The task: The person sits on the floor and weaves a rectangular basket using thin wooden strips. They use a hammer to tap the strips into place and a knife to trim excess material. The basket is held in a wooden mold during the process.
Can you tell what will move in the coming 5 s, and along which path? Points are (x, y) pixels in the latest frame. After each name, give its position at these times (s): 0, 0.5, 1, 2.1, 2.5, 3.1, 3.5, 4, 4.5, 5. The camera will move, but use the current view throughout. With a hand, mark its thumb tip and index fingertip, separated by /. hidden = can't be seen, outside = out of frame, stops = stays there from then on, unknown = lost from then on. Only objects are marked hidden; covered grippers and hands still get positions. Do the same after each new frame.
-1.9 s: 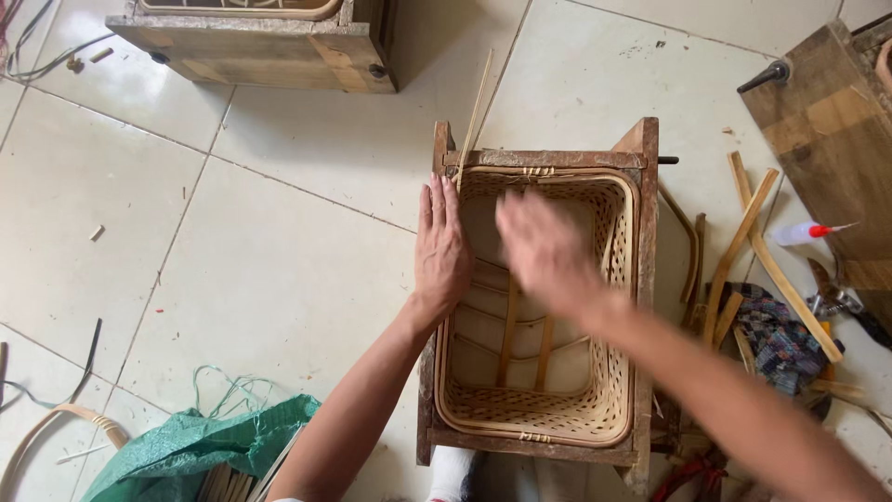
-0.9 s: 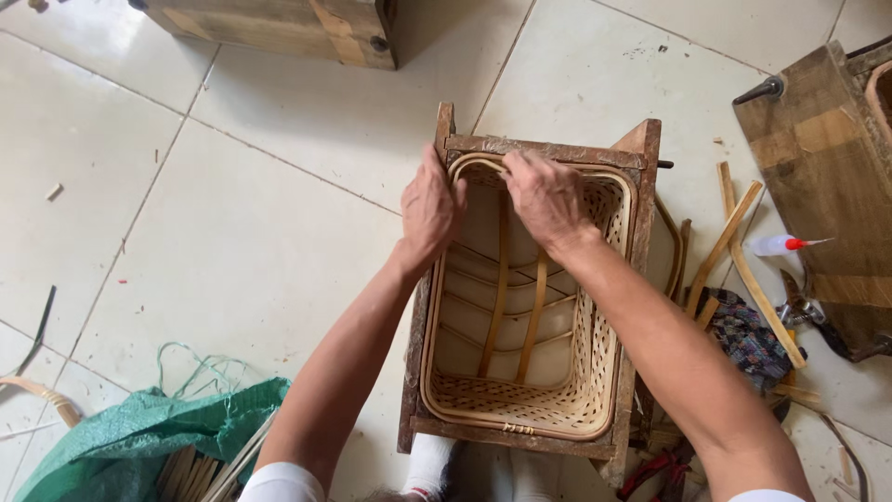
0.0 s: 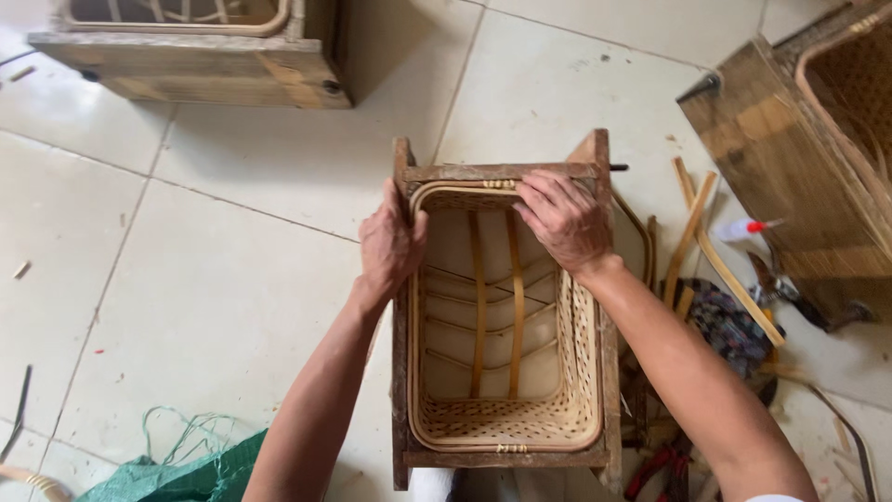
thin bamboo rim strip: (474, 191) (485, 195) (542, 201) (547, 197) (547, 203) (548, 197) (540, 203) (547, 198) (551, 195) (556, 204)
pruning shears with orange and black handles: (778, 289) (778, 289) (778, 289) (778, 289) (778, 289) (783, 305) (758, 320) (785, 341) outside (611, 339)
left hand: (415, 210)/(400, 192) (440, 204)/(417, 164) (474, 209)/(505, 196) (468, 210)/(492, 198) (482, 214)/(508, 201) (485, 211)/(511, 189) (481, 209)/(505, 191) (484, 203)/(510, 187) (482, 206)/(513, 189) (492, 208)/(522, 191)
right hand: (521, 202)/(521, 186) (529, 195)/(532, 192) (556, 211)/(593, 159) (581, 214)/(618, 168) (692, 268)/(717, 240) (770, 318)/(786, 305) (738, 346)/(775, 322) (761, 371)/(816, 348) outside (584, 371)/(572, 326)

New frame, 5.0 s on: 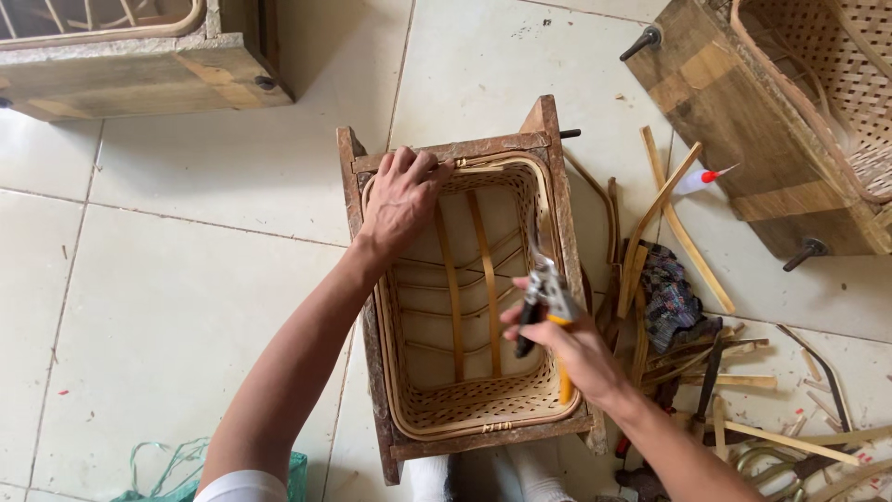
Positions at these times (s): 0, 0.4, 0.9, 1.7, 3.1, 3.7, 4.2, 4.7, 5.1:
thin bamboo rim strip: (488, 167) (481, 166) (488, 167) (486, 169) (486, 157) (483, 162) (479, 168) (482, 176) (474, 181)
pruning shears with orange and black handles: (546, 293) (474, 258) (480, 236) (475, 230) (668, 280) stops
left hand: (424, 181)/(452, 159) (433, 182)/(446, 161) (442, 187)/(456, 162) (438, 191)/(452, 166) (444, 185)/(436, 169) (446, 187)/(449, 169) (444, 194)/(446, 181) stops
right hand: (530, 328)/(517, 286) (456, 277)/(463, 283) (462, 258)/(470, 255) (463, 246)/(470, 243) (456, 160)/(468, 171) (457, 170)/(467, 173) (459, 177)/(468, 180) (461, 188)/(469, 195) (521, 227)/(553, 202)

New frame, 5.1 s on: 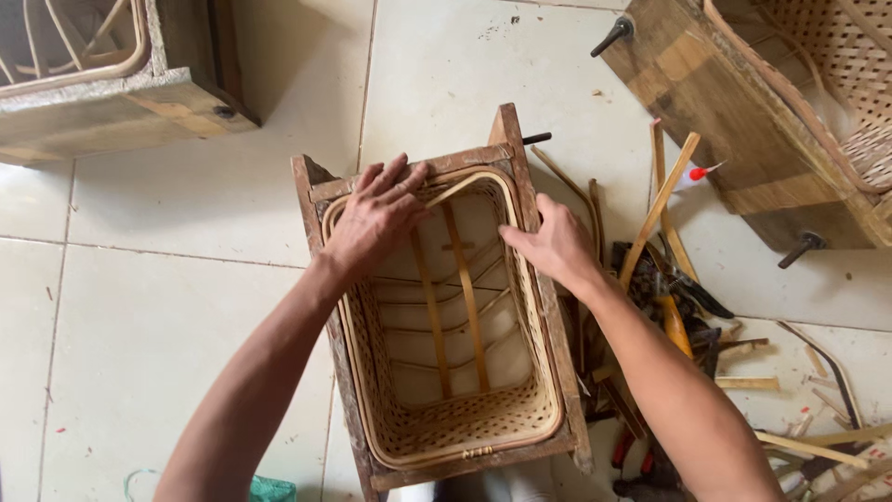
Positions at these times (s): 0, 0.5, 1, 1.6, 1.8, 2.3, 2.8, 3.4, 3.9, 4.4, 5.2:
wooden mold with woven basket: (442, 318) (442, 318) (442, 318) (442, 318) (442, 318) (442, 316) (441, 310) (428, 311) (420, 302) stops
thin bamboo rim strip: (457, 187) (447, 179) (443, 184) (423, 199) (428, 193) (425, 180) (435, 180) (420, 178) (419, 171) (418, 163) (423, 171)
dark metal hammer: hidden (636, 486) (636, 486) (636, 486) (636, 486) (636, 486) (636, 486) (636, 486) (636, 486) (643, 463) (680, 475)
left hand: (429, 208)/(429, 192) (415, 193)/(413, 194) (420, 210)/(416, 201) (407, 207)/(405, 198) (399, 207)/(406, 198) (379, 218)/(394, 198) (388, 216)/(403, 196) (391, 211)/(390, 200) (391, 204)/(390, 186) (394, 197)/(388, 187) (405, 202)/(396, 194)
right hand: (507, 233)/(542, 205) (523, 396)/(526, 394) (560, 436)/(579, 427) (384, 483)/(389, 463) (397, 476)/(404, 463) (317, 229)/(346, 198) (323, 225)/(363, 190) (468, 182)/(490, 165) (717, 332)/(724, 311) (631, 452)/(661, 449) (662, 501)/(666, 489)

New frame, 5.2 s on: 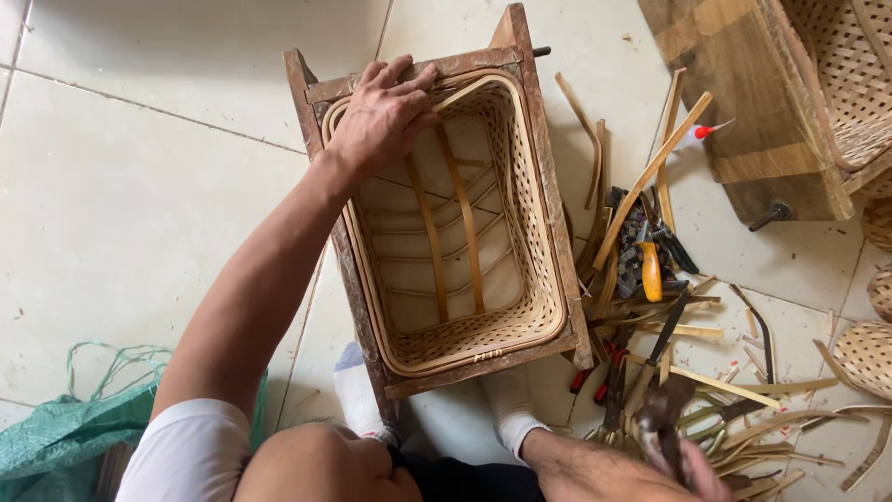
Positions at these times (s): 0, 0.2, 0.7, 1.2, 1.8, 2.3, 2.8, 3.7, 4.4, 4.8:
thin bamboo rim strip: (461, 92) (462, 89) (462, 104) (463, 89) (454, 97) (449, 91) (449, 91) (447, 75) (451, 78) (441, 86)
dark metal hammer: (663, 404) (566, 360) (522, 385) (558, 286) (534, 295) (416, 327) (511, 187) (519, 13) (657, 284) (640, 271)
left hand: (438, 121)/(428, 114) (439, 118)/(429, 111) (434, 119)/(429, 111) (435, 118)/(428, 108) (428, 118)/(424, 107) (423, 112)/(413, 109) (418, 116)/(418, 103) (416, 103)/(414, 96) (417, 104)/(416, 96) (409, 112)/(409, 111)
right hand: (636, 436)/(638, 429) (603, 396)/(593, 377) (569, 406)/(559, 379) (604, 327)/(611, 311) (563, 318)/(576, 317) (452, 345)/(440, 331) (544, 243)/(528, 220) (536, 64)/(527, 58) (648, 314)/(663, 299) (602, 199)/(594, 195)

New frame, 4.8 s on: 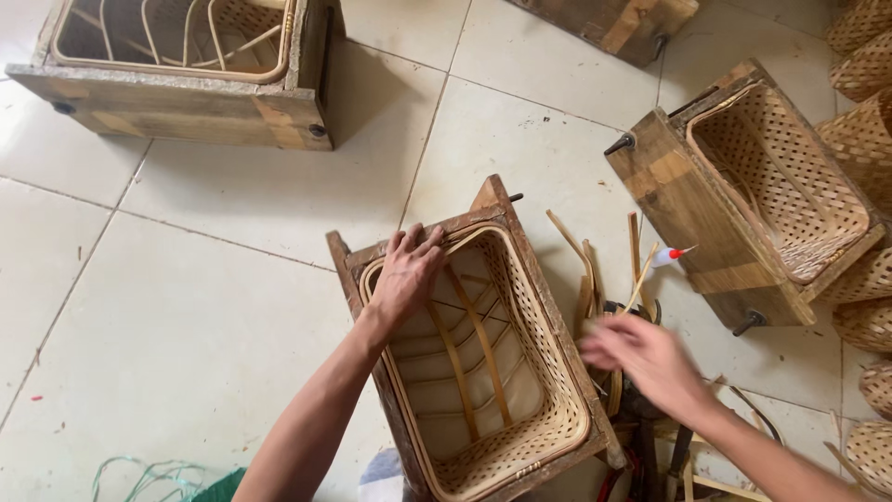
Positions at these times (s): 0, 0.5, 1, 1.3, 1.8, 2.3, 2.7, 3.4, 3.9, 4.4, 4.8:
wooden mold with woven basket: (474, 363) (474, 341) (470, 350) (464, 359) (477, 334) (477, 355) (489, 374) (491, 347) (486, 351) (483, 356) (495, 348)
thin bamboo rim strip: (467, 238) (466, 241) (465, 235) (453, 242) (451, 240) (446, 243) (452, 252) (455, 245) stops
left hand: (440, 257)/(438, 255) (440, 264)/(437, 258) (434, 265)/(436, 255) (428, 261)/(429, 255) (429, 262)/(425, 257) (423, 264)/(418, 257) (432, 271)/(427, 244) (431, 265)/(430, 244) (428, 260)/(426, 241) (431, 259)/(429, 239) (439, 258)/(432, 236)
right hand: (604, 339)/(596, 333) (502, 217)/(490, 225) (482, 249)/(476, 255) (383, 353)/(378, 336) (376, 349)/(365, 339) (377, 351)/(369, 345) (533, 305)/(505, 294) (526, 302)/(507, 293) (521, 300)/(501, 290) (572, 254)/(566, 256) (621, 346)/(620, 330)

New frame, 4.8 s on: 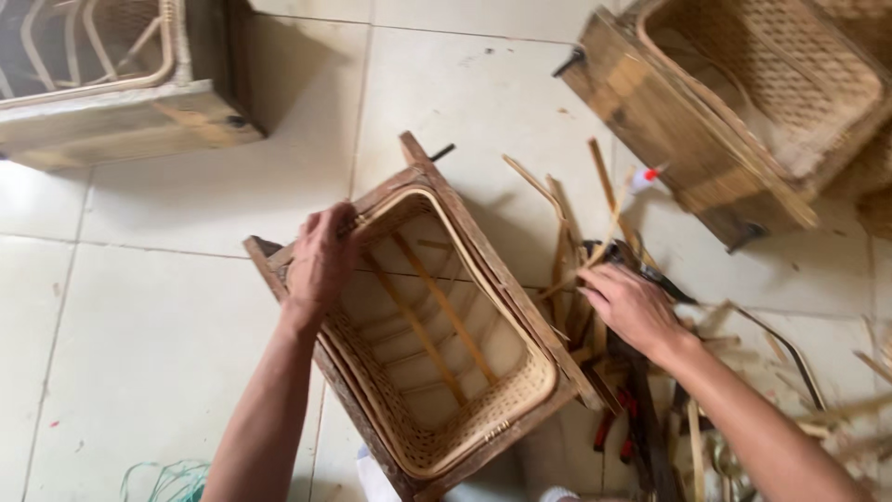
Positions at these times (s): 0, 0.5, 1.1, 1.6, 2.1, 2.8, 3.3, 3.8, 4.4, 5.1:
wooden mold with woven basket: (422, 328) (409, 324) (424, 330) (415, 335) (404, 329) (405, 329) (405, 328) (405, 325) (402, 344) (394, 330)
knife with wooden handle: (661, 394) (661, 394) (719, 389) (491, 188) (412, 149) (389, 131) (388, 159) (328, 112) (632, 239) (673, 382)
left hand: (363, 231)/(350, 208) (359, 228)/(353, 207) (367, 231)/(357, 206) (357, 235)/(344, 215) (354, 235)/(340, 217) (353, 235)/(339, 219) (353, 234)/(339, 217) (354, 238)/(337, 206) (341, 250)/(343, 217) (344, 245)/(340, 217)
right hand: (585, 290)/(583, 271) (673, 331)/(674, 328) (699, 389)/(708, 387) (472, 202)/(454, 195) (416, 180)/(410, 179) (408, 168)/(404, 177) (407, 191)/(401, 182) (364, 144)/(359, 124) (644, 254)/(653, 259) (635, 397)/(640, 393)

